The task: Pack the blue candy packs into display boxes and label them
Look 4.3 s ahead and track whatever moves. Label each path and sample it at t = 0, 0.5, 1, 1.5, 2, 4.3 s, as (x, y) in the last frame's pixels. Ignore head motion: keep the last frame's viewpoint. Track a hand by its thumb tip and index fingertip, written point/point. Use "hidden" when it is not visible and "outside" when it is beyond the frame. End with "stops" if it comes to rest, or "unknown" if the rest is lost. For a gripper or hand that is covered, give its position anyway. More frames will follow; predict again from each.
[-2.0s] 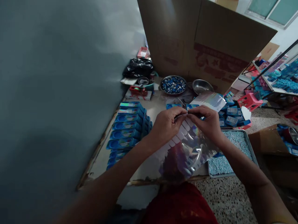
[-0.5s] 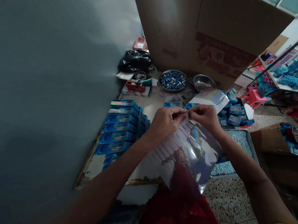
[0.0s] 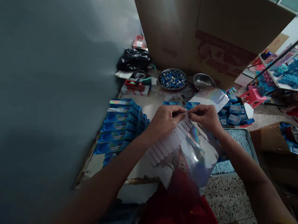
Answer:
holographic sticker sheet: (185, 154) (184, 157) (185, 158) (178, 154) (181, 149) (179, 153)
left hand: (187, 114)/(189, 115) (185, 114)/(186, 115) (186, 113)/(184, 113) (182, 110)/(182, 111) (183, 113)/(183, 112) (182, 121)/(182, 120)
right hand: (188, 115)/(186, 115) (185, 118)/(185, 114) (186, 116)/(184, 113) (187, 113)/(182, 106) (186, 117)/(178, 110) (184, 121)/(184, 121)

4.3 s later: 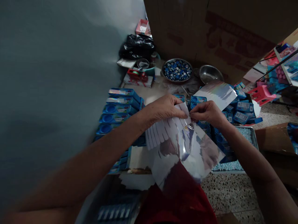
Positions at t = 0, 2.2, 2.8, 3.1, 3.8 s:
holographic sticker sheet: (183, 151) hidden (188, 135) stops
holographic label strip: hidden (210, 103) (172, 93) (152, 99) (117, 104)
right hand: (189, 117)/(189, 117) (210, 98)/(211, 102) (176, 91)/(183, 95) (156, 93)/(161, 94) (122, 102)/(124, 102)

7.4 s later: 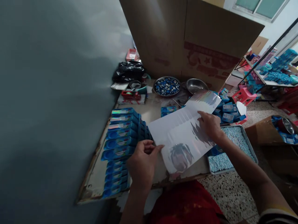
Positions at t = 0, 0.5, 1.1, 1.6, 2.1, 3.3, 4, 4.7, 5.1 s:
holographic sticker sheet: (183, 138) (185, 140) (177, 133) (178, 126) (175, 125) (189, 132) (190, 130) (180, 134) (182, 135)
left hand: (163, 143)/(153, 143) (166, 149)/(156, 148) (159, 134)/(145, 127) (161, 128)/(157, 121) (160, 123)/(155, 116) (163, 121)/(162, 124) (156, 126)/(159, 128) (154, 121)/(157, 123) (77, 134)/(125, 132)
right hand: (200, 119)/(197, 113) (203, 118)/(200, 115) (197, 121)/(192, 116) (197, 113)/(194, 105) (193, 116)/(194, 106) (196, 112)/(203, 111) (162, 131)/(155, 123) (158, 134)/(160, 137) (104, 131)/(127, 134)

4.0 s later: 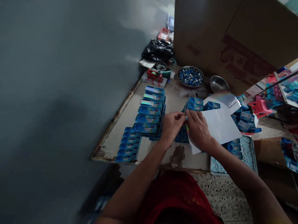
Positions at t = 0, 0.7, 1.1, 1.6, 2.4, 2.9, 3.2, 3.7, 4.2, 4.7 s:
holographic sticker sheet: (215, 129) (207, 129) (208, 131) stops
holographic label strip: hidden hidden (158, 113) (130, 109) (143, 111) stops
holographic label strip: hidden hidden (173, 127) (145, 125) (156, 120) (128, 115) (117, 119) (134, 120) (139, 120) (142, 119)
left hand: (187, 115)/(188, 118) (186, 110)/(186, 112) (134, 102)/(163, 112) (122, 106)/(126, 114) (138, 108)/(135, 114) (114, 122)/(133, 119) (106, 122)/(110, 126) (123, 119)/(121, 124) (133, 120)/(132, 124) (185, 117)/(179, 110)
right hand: (188, 122)/(183, 112) (190, 123)/(189, 127) (157, 108)/(169, 115) (136, 107)/(149, 113) (149, 110)/(158, 113) (108, 93)/(137, 98) (105, 107)/(136, 104) (147, 118)/(150, 112) (149, 118)/(154, 112) (203, 120)/(201, 117)

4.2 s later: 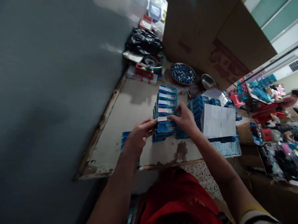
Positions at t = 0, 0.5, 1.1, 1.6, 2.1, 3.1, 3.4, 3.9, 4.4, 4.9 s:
holographic label strip: hidden hidden hidden hidden (212, 121) (164, 127) stops
holographic label strip: hidden hidden hidden (226, 124) (211, 129) (177, 140) (178, 138) (181, 138) (171, 154) (118, 160)
left hand: (160, 119)/(153, 124) (210, 112)/(203, 106) (215, 110)/(211, 112) (209, 102)/(207, 104) (207, 113)/(207, 116) (157, 125)/(157, 130) (159, 125)/(154, 129) unknown
right hand: (170, 116)/(175, 111) (221, 113)/(218, 111) (215, 115)/(212, 107) (224, 119)/(220, 119) (217, 120)/(216, 123) (170, 125)/(173, 128) (168, 125)/(179, 122) (181, 115)/(178, 125) (170, 157)/(166, 143) (122, 160)/(128, 148)

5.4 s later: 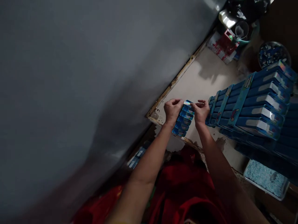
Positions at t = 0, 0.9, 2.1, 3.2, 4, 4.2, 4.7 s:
holographic sticker sheet: outside outside (296, 146) outside outside (294, 139) outside
right hand: (191, 103)/(197, 102) (193, 104)/(199, 101) outside outside outside outside outside

